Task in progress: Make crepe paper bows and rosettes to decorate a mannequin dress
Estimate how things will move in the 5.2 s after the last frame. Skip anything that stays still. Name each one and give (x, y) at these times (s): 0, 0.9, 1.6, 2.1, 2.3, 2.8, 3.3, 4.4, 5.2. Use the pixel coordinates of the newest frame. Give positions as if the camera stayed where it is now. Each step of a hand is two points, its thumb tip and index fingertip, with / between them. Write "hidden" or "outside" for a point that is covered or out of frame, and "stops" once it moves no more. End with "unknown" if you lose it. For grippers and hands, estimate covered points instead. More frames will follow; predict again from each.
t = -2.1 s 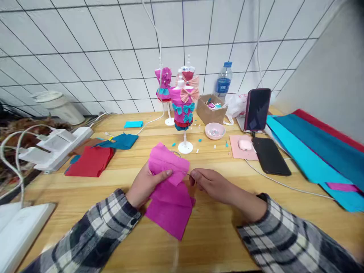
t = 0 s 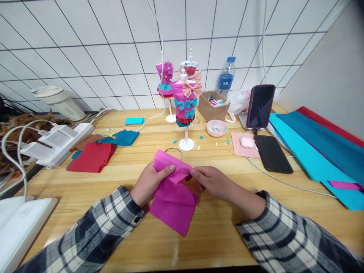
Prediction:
large magenta crepe paper sheet: (173, 194) (176, 196) (177, 196) (178, 198) (179, 198) (179, 199) (179, 200) (179, 203) (180, 204)
left hand: (177, 167)/(178, 168) (182, 171)/(181, 164) (183, 172)/(182, 165) (186, 174)/(185, 167) (182, 171)/(182, 164) (182, 173)/(181, 166) (184, 176)/(183, 167) (187, 181)/(188, 167) (182, 173)/(184, 161)
right hand: (190, 170)/(187, 182) (188, 171)/(190, 183) (187, 170)/(193, 184) (187, 171)/(191, 182) (188, 170)/(190, 181) (188, 171)/(190, 184) (188, 173)/(188, 182) (187, 175)/(195, 188) (188, 171)/(189, 178)

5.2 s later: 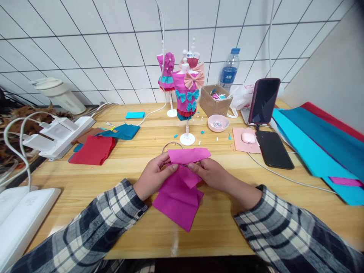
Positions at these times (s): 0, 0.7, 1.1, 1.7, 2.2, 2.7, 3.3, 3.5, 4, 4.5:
large magenta crepe paper sheet: (179, 196) (179, 198) (179, 199) (178, 201) (177, 204) (186, 218) (133, 143) (120, 147) stops
black thread snips: hidden hidden hidden (187, 168) (189, 167) (202, 157) (194, 167) (196, 167) (181, 197) (225, 144)
small magenta crepe paper piece: hidden hidden hidden (190, 154) (191, 153) (177, 153) (188, 159) (186, 155) (183, 170) (166, 154)
left hand: (182, 166)/(184, 155) (184, 169)/(185, 155) (185, 169)/(185, 159) (185, 170)/(186, 156) (186, 173)/(187, 160) (185, 215)/(201, 210) (142, 144)/(136, 135) (156, 148)/(158, 162) (183, 177)/(186, 174) (173, 160)/(174, 157)
right hand: (188, 165)/(189, 172) (187, 166)/(193, 174) (187, 167)/(191, 174) (188, 165)/(194, 176) (188, 165)/(192, 173) (197, 161)/(193, 147) (196, 170)/(199, 170) (194, 168)/(195, 168) (189, 188)/(187, 191) (222, 135)/(212, 142)

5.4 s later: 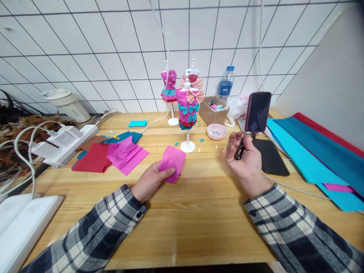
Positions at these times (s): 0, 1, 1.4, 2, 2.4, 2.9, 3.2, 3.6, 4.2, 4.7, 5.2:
black thread snips: (241, 148) (228, 148) (222, 155) (207, 168) (223, 149) (192, 172) (192, 174) stops
small magenta crepe paper piece: (172, 164) (176, 170) (180, 188) (179, 173) (175, 164) (175, 162) (177, 163) (176, 163) (180, 164) stops
left hand: (178, 170)/(177, 168) (183, 182)/(186, 170) (190, 196)/(184, 193) (186, 183)/(188, 178) (180, 171)/(179, 170) (182, 170)/(181, 161) (184, 173)/(180, 165) (183, 172)/(180, 164) (186, 175)/(184, 166) (186, 174)/(184, 166) (185, 172)/(183, 165)
right hand: (243, 135)/(239, 135) (225, 139)/(223, 151) (218, 144)/(213, 154) (192, 175)/(193, 175) (216, 149)/(214, 141) (194, 169)/(193, 182) (193, 171)/(192, 186) (194, 171)/(193, 184) (192, 172)/(192, 184) stops

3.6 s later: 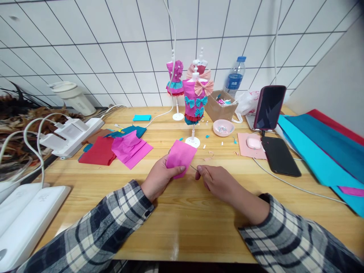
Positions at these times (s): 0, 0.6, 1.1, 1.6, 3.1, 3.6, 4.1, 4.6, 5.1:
small magenta crepe paper piece: (181, 159) (184, 160) (184, 160) (185, 160) (187, 164) (189, 162) (189, 164) (189, 168) (190, 170)
left hand: (188, 168)/(184, 160) (190, 171)/(188, 163) (190, 171)/(188, 162) (189, 168)/(187, 162) (192, 173)/(191, 163) (188, 166)/(190, 162) (188, 167)/(188, 162) stops

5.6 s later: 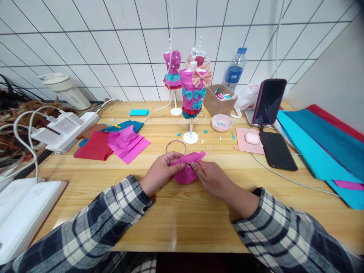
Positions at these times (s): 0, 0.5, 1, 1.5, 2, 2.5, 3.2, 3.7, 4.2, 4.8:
black thread snips: (191, 165) (191, 164) (191, 164) (190, 164) (190, 165) (212, 174) (207, 161) (207, 160) (224, 136) (206, 150)
small magenta crepe paper piece: (187, 167) (187, 167) (188, 168) (189, 167) (188, 170) (175, 165) (190, 159) (189, 159) (196, 158) (199, 164)
thin roll of tape: (176, 149) (176, 149) (176, 149) (176, 149) (176, 149) (176, 149) (176, 149) (176, 149) (176, 149) (169, 139)
left hand: (188, 165)/(186, 160) (187, 163)/(188, 156) (190, 166)/(188, 158) (189, 163)/(189, 157) (191, 167)/(190, 158) (178, 154)/(176, 149) (189, 152)/(190, 143) (187, 170)/(187, 165) (189, 165)/(191, 164) (163, 148)/(166, 148)
right hand: (190, 163)/(194, 176) (191, 163)/(194, 175) (191, 163)/(193, 175) (191, 162)/(194, 175) (191, 163)/(193, 176) (201, 184)/(205, 182) (205, 163)/(197, 161) (202, 171)/(204, 159) (223, 141)/(224, 129) (209, 148)/(208, 139)

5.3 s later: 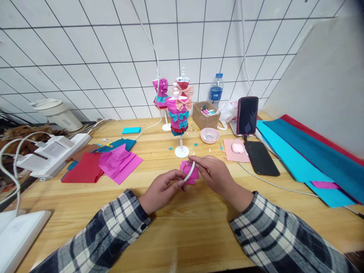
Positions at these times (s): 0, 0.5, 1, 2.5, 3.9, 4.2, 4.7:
thin roll of tape: (188, 171) (186, 167) (184, 165) (183, 171) (175, 169) stops
left hand: (185, 182)/(188, 184) (181, 182)/(192, 181) (178, 179)/(189, 177) (179, 183)/(185, 187) (180, 180)/(184, 182) (180, 179)/(185, 179) (178, 176)/(178, 182)
right hand: (196, 167)/(188, 159) (196, 170)/(190, 157) (193, 178)/(195, 150) (193, 172)/(187, 157) (189, 174)/(191, 164) (194, 169)/(193, 170) (195, 169)/(193, 172)

